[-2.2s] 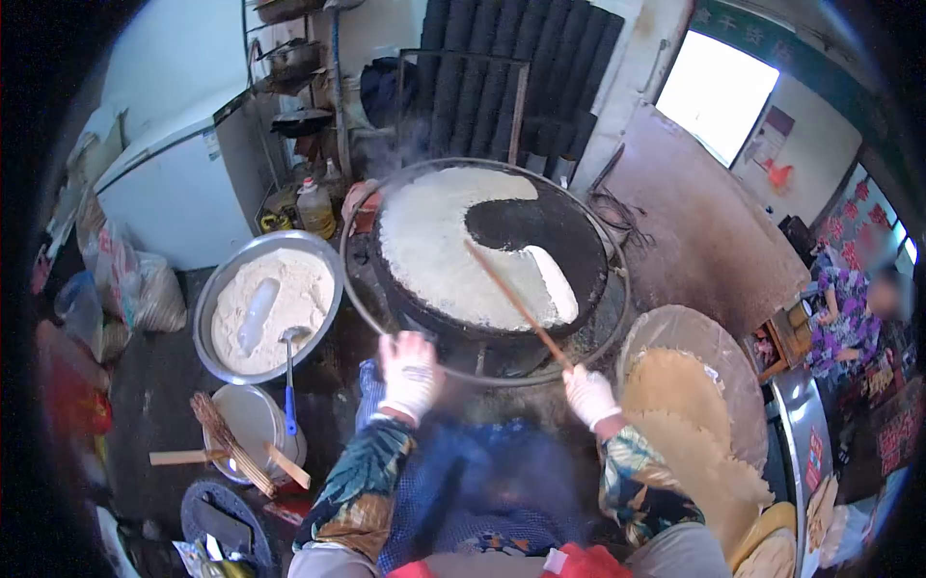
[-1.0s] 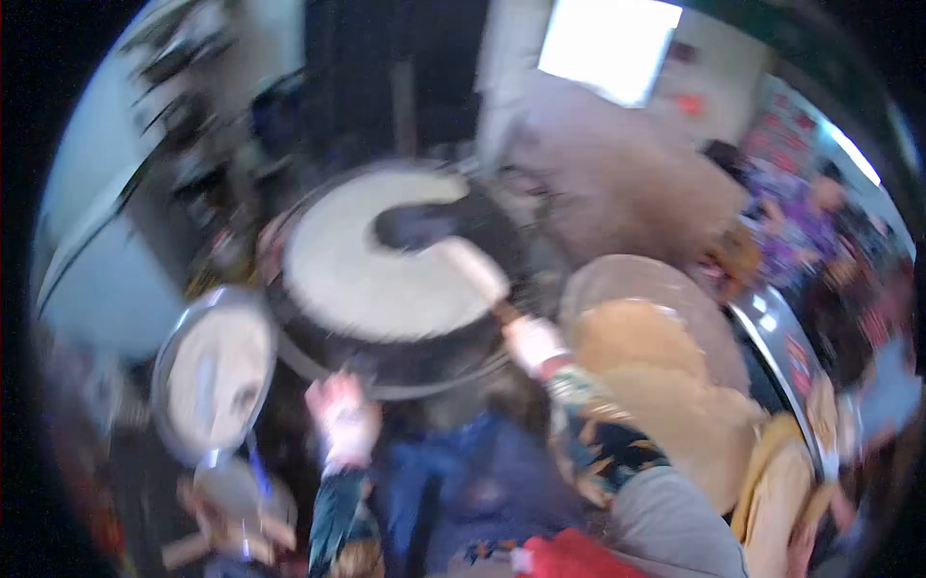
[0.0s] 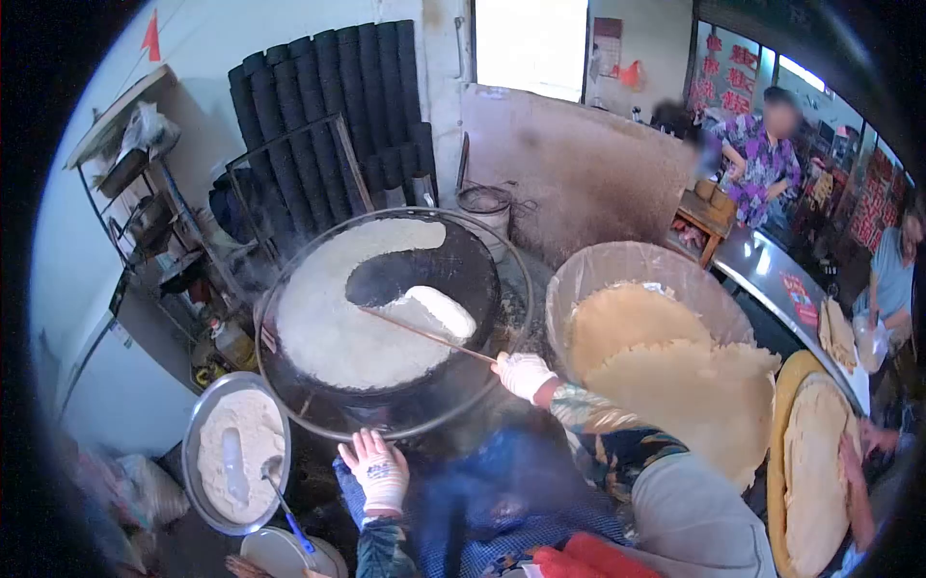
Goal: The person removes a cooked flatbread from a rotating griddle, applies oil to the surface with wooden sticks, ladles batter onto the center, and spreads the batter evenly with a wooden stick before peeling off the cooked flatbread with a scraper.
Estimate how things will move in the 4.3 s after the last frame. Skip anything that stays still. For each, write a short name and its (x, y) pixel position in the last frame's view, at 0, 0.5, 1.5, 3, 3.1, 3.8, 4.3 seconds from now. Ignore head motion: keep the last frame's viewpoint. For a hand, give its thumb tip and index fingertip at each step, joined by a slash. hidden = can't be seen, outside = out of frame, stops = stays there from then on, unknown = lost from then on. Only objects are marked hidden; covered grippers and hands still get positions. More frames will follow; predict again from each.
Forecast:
short wooden spreading stick: (431, 337) (459, 316) (453, 340) (430, 334) (461, 319) (427, 324) (449, 320)
round rotating griddle with metal ring: (388, 306) (382, 303) (395, 305) (389, 307) (379, 311) (360, 337) (368, 324)
left hand: (395, 453)/(373, 432) (370, 449)/(349, 432) (387, 452)/(365, 431) (381, 452)/(360, 432) (372, 451)/(352, 432) (417, 450)/(394, 430) (382, 450)/(362, 433)

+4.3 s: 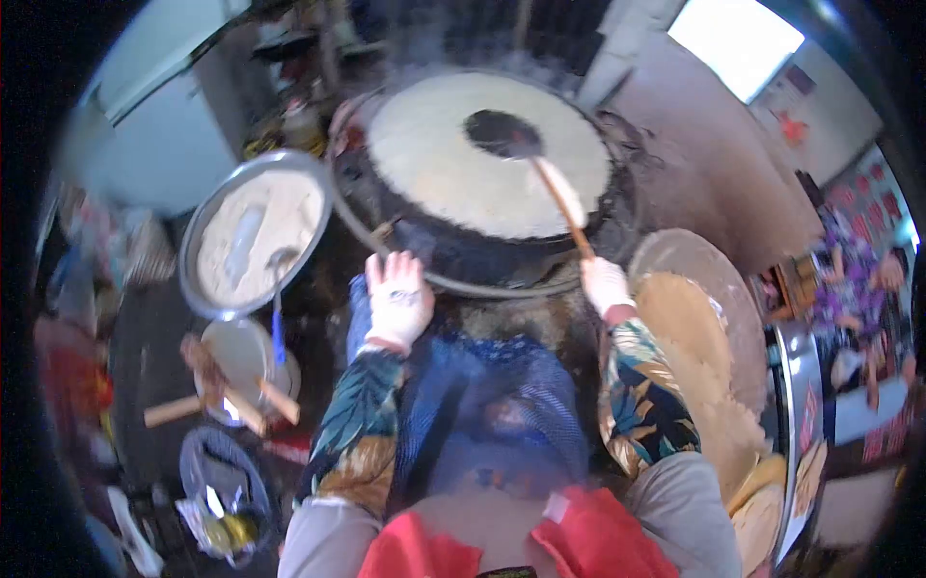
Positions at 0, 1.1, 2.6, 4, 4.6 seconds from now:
short wooden spreading stick: (560, 205) (532, 199) (522, 198) (531, 171) (538, 175)
round rotating griddle with metal ring: (489, 159) (504, 142) (509, 153) (481, 147) (501, 141)
lump of white dough: (560, 192) (521, 173) (523, 147) (515, 137) (521, 134)
left hand: (423, 290)/(414, 262) (416, 287)/(411, 258) (370, 260)/(365, 234) (370, 256)/(362, 226) (408, 283)/(403, 256)
right hand: (584, 262)/(589, 276) (585, 263)/(595, 271) (571, 259)/(579, 265) (570, 234)/(581, 243) (573, 232)/(582, 242)

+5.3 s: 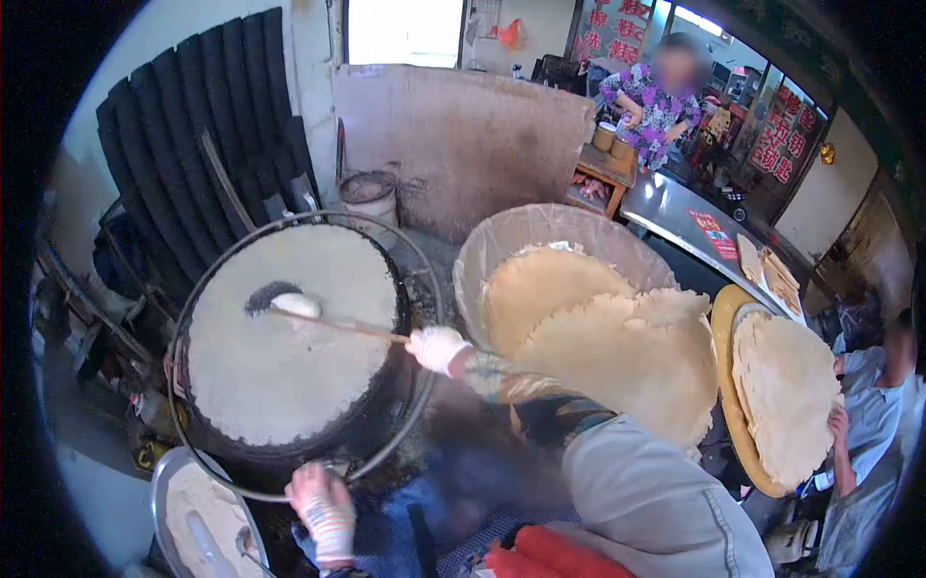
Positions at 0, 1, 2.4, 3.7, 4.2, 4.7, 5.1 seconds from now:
short wooden spreading stick: (344, 327) (346, 311) (298, 370) (323, 401) (334, 369) (327, 337) (300, 329)
metal ladle with blue handle: (249, 549) (249, 549) (249, 549) (265, 367) (247, 385) (194, 496) (250, 560)
lump of white dough: (297, 305) (303, 299) (242, 326) (276, 339) (221, 366) (167, 467) (230, 551)
left hand: (337, 489)/(322, 467) (261, 495)/(263, 493) (286, 575)/(256, 568) (312, 426)/(280, 406) (258, 408)/(268, 408) (220, 539)/(228, 536) (268, 572)/(270, 571)
right hand: (409, 353)/(417, 352) (419, 322)/(433, 317) (340, 404)/(337, 390) (369, 463)/(363, 450) (386, 420)/(379, 399) (389, 363)/(383, 370) (368, 349)/(356, 337)

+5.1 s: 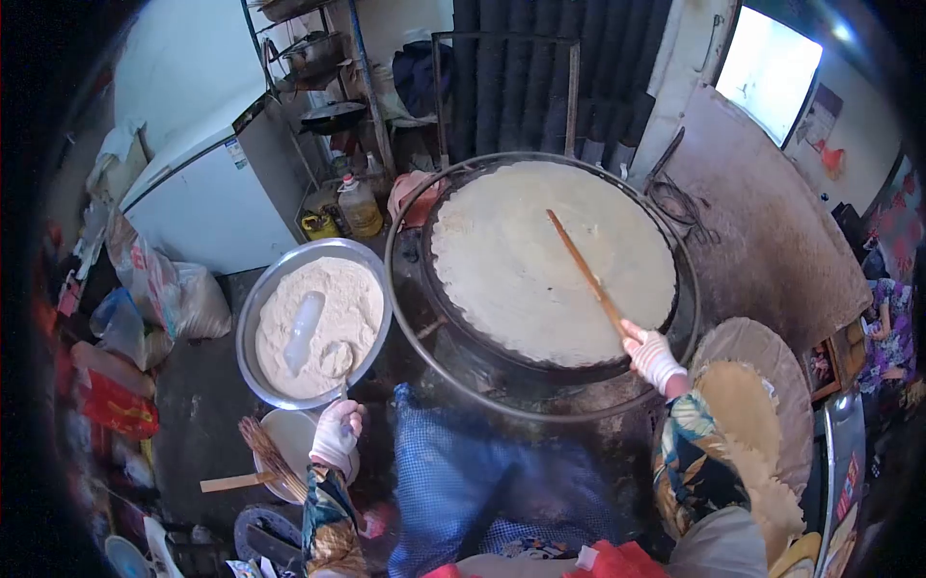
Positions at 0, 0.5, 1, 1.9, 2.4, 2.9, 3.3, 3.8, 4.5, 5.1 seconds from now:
short wooden spreading stick: (587, 275) (498, 348) (602, 302) (608, 295) (639, 285) (545, 315) (576, 312) (550, 332) (664, 264) (478, 378)
round rotating griddle with metal ring: (551, 262) (554, 265) (554, 263) (555, 260) (557, 264) (560, 264) (568, 270) (562, 266) (553, 271) (553, 262)
left hand: (351, 402)/(353, 402) (421, 375)/(430, 349) (482, 410)/(482, 397) (578, 442)/(575, 416) (544, 430)/(542, 415) (465, 390)/(465, 386) (550, 456)/(565, 424) (502, 413)/(503, 400) (396, 307)/(397, 310) (528, 436)/(531, 422)
right hand: (626, 339)/(622, 321) (561, 426)/(555, 402) (633, 376)/(630, 355) (643, 387)/(637, 358) (659, 350)/(657, 336) (565, 407)/(564, 382) (623, 393)/(618, 366) (597, 407)/(588, 401) (677, 328)/(678, 314) (526, 486)/(520, 454)

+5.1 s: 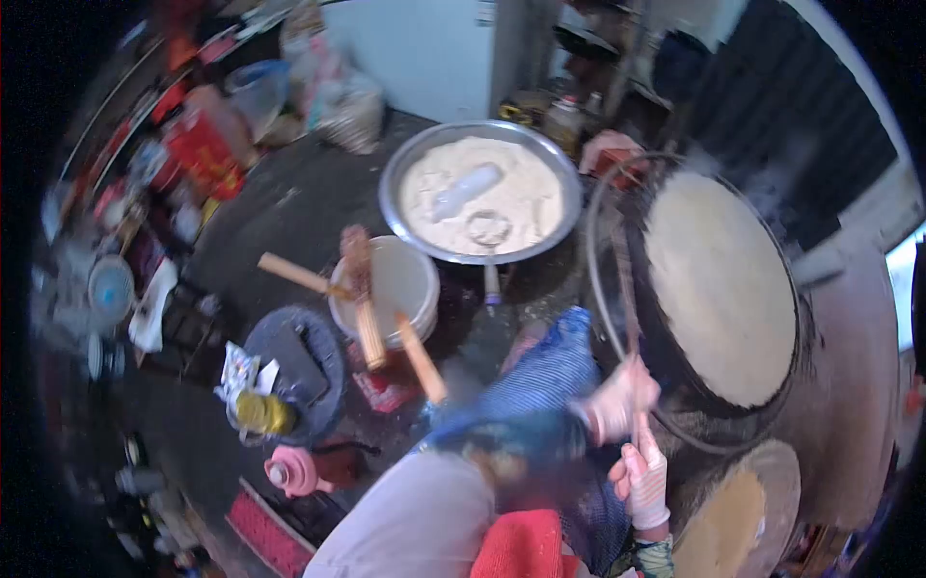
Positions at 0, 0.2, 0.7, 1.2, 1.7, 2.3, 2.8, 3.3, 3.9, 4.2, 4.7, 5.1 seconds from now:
short wooden spreading stick: (631, 332) (518, 371) (439, 307) (439, 307) (439, 307) (439, 307) (439, 307) hidden hidden hidden hidden hidden
long wooden scraping slat: (421, 361) (421, 361) (417, 361) (411, 361) (413, 362) (455, 377) (595, 368) (728, 419) (632, 286) (739, 423) (710, 308) (665, 330)
left hand: (647, 410)/(653, 401) (565, 527)/(567, 515) (310, 350)/(262, 348) (307, 345)/(265, 350) (321, 343)/(273, 339) (475, 417)/(476, 364) (607, 459)/(654, 431) (723, 422)/(748, 386) (633, 280)/(645, 228) (736, 429)/(767, 391) (704, 302)/(719, 265) (679, 342)/(700, 282)
right hand: (629, 453)/(635, 422) (565, 469)/(556, 439) (445, 389)/(455, 363) (430, 403)/(426, 374) (436, 403)/(427, 380) (628, 429)/(618, 458) (603, 543)/(624, 513) (689, 515)/(685, 498) (656, 391)/(657, 369) (663, 513)/(671, 502) (712, 399)/(705, 381) (648, 459)/(660, 438)

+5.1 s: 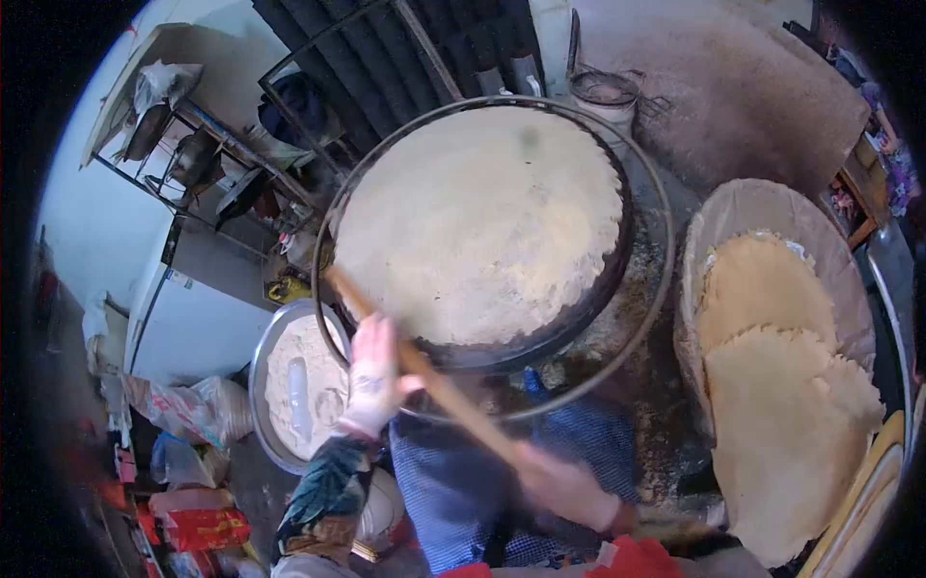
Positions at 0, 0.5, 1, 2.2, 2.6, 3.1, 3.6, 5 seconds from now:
long wooden scraping slat: (427, 373) (574, 289) (427, 379) (412, 353) (414, 398) (618, 362) (485, 322) (426, 403)
left hand: (432, 379)/(391, 314) (577, 303)/(550, 240) (433, 377)/(394, 327) (394, 401)/(373, 376) (511, 421)/(493, 403) (610, 399)/(602, 319) (479, 323)/(463, 269) (428, 409)/(391, 361)
right hand: (529, 478)/(527, 444) (660, 420)/(642, 398) (528, 478)/(516, 452) (501, 456)/(498, 424) (520, 483)/(510, 458) (647, 511)/(647, 486) (544, 438)/(538, 409) (538, 489)/(527, 462)

